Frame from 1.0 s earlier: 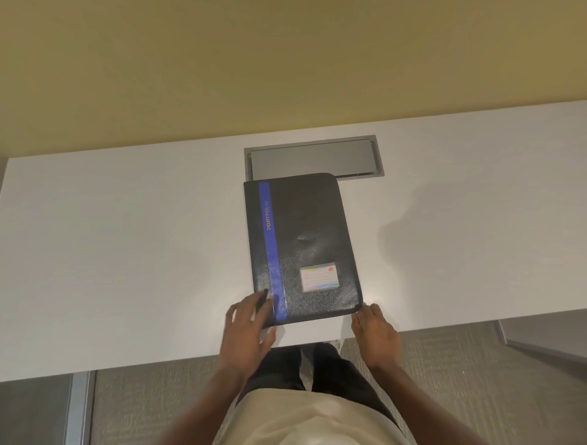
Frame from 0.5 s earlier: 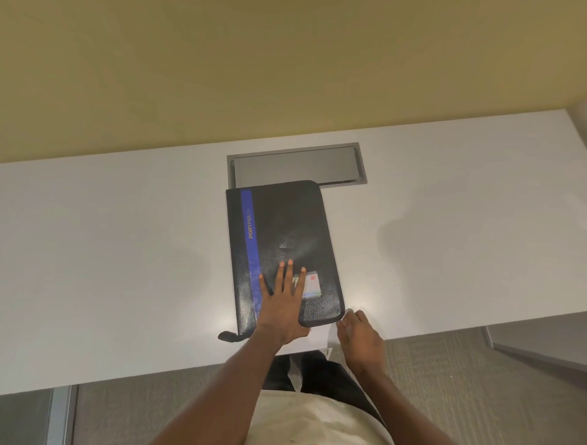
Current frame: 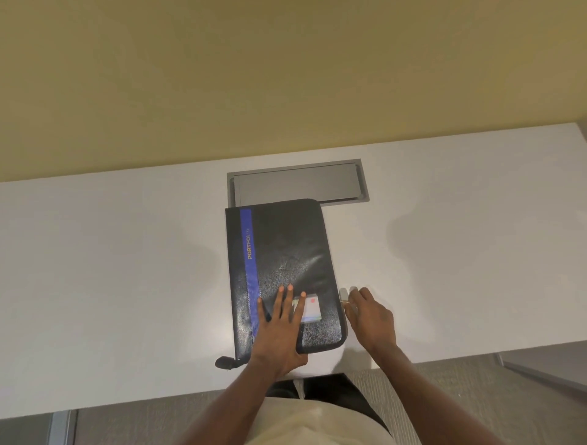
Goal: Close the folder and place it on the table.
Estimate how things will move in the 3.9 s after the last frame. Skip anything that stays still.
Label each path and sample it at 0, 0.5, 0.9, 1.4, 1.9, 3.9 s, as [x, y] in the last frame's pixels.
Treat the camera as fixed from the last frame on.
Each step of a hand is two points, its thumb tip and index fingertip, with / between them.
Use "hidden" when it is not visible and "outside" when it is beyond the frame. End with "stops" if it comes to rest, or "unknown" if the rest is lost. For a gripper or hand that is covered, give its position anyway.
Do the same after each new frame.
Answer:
left hand: [309, 353]/[300, 293] [309, 350]/[302, 294] [298, 283]/[288, 249] [287, 210]/[281, 195] [285, 211]/[282, 198] [273, 276]/[267, 258]
right hand: [348, 302]/[352, 298] [338, 252]/[342, 253] [335, 250]/[339, 251] [334, 243]/[332, 242] [317, 194]/[316, 197] [297, 273]/[299, 251]

